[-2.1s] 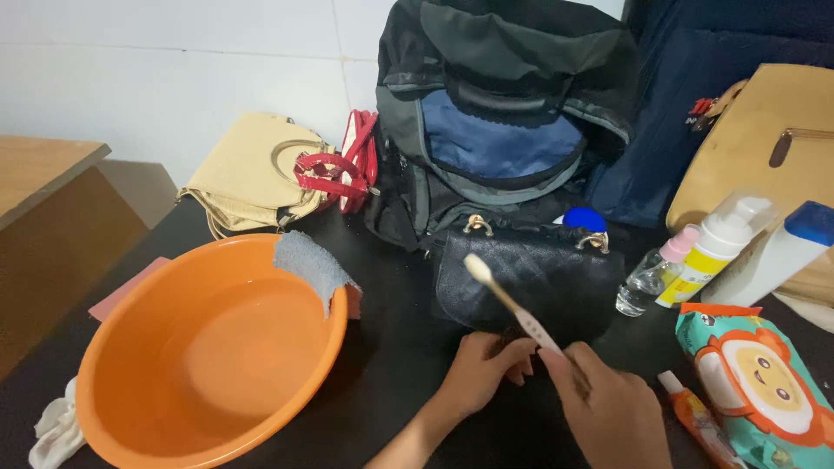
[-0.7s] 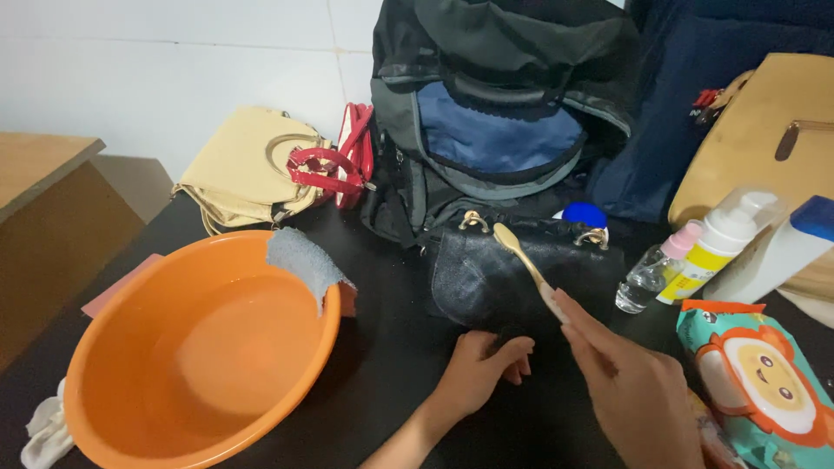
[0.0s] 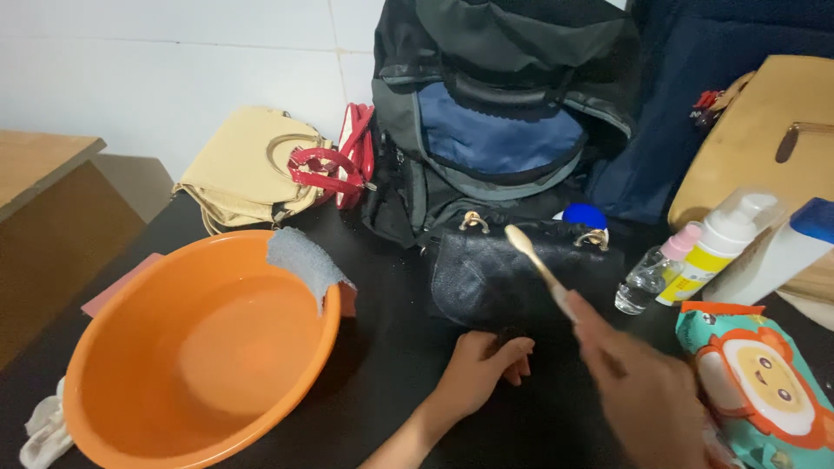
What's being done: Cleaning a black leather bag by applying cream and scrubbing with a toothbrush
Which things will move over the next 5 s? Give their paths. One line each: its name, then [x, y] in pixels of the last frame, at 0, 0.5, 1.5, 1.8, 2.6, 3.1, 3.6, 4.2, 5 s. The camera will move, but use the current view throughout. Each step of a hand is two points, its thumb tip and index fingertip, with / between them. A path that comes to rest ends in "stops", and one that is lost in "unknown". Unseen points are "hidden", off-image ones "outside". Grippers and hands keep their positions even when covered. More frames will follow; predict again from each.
cream and white toothbrush: [558, 290] [504, 342] [597, 298] [561, 311] [594, 294] [586, 296] [582, 294] [566, 302] [581, 332]
right hand: [580, 344]/[570, 304] [554, 377]/[535, 343] [613, 351]/[605, 314] [593, 362]/[584, 323] [625, 349]/[609, 311] [622, 349]/[611, 302] [616, 344]/[604, 300] [600, 352]/[588, 308] [610, 369]/[609, 357]

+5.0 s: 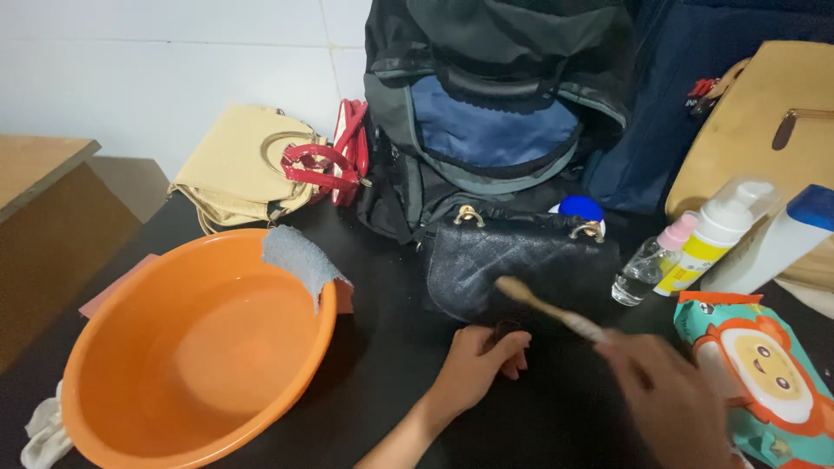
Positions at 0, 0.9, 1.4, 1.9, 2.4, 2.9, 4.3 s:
cream and white toothbrush: [576, 323] [573, 322] [623, 300] [567, 328] [601, 323] [576, 343] [610, 329]
right hand: [605, 359]/[604, 347] [614, 350]/[615, 341] [641, 339]/[649, 333] [603, 354]/[603, 352] [636, 350]/[637, 343] [619, 363]/[615, 359] [647, 355]/[649, 359]

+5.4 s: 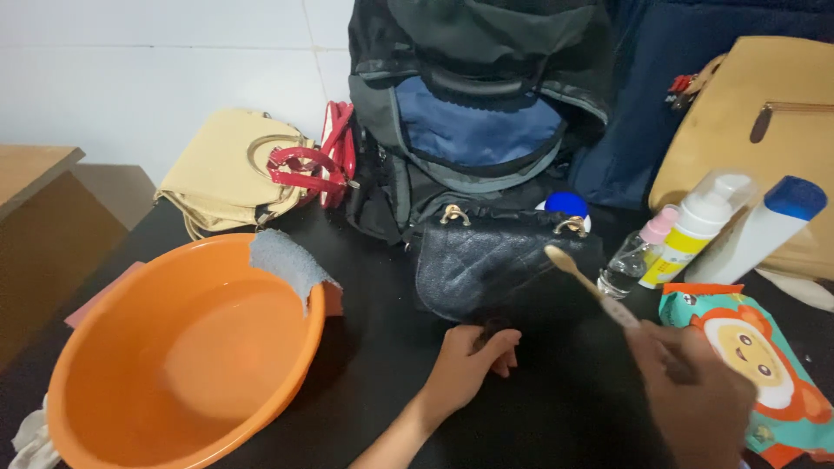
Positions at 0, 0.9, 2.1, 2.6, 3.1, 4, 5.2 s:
cream and white toothbrush: [612, 307] [595, 338] [611, 341] [638, 328] [574, 336] [635, 321] [598, 317]
right hand: [633, 334]/[642, 338] [629, 359]/[633, 362] [645, 356]/[650, 367] [661, 349]/[665, 354] [610, 356]/[609, 352] [661, 348]/[668, 345] [624, 349]/[626, 346]

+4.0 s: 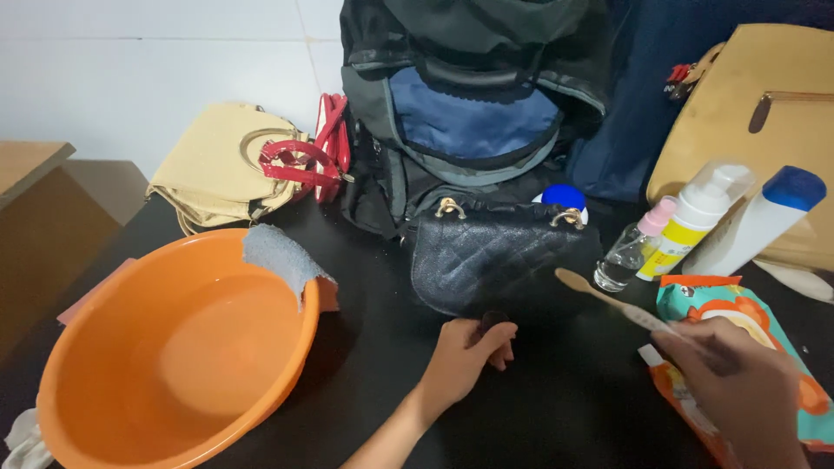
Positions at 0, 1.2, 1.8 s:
cream and white toothbrush: [635, 314] [597, 311] [621, 309]
right hand: [660, 341]/[667, 338] [623, 342]/[626, 339] [642, 339]/[643, 339]

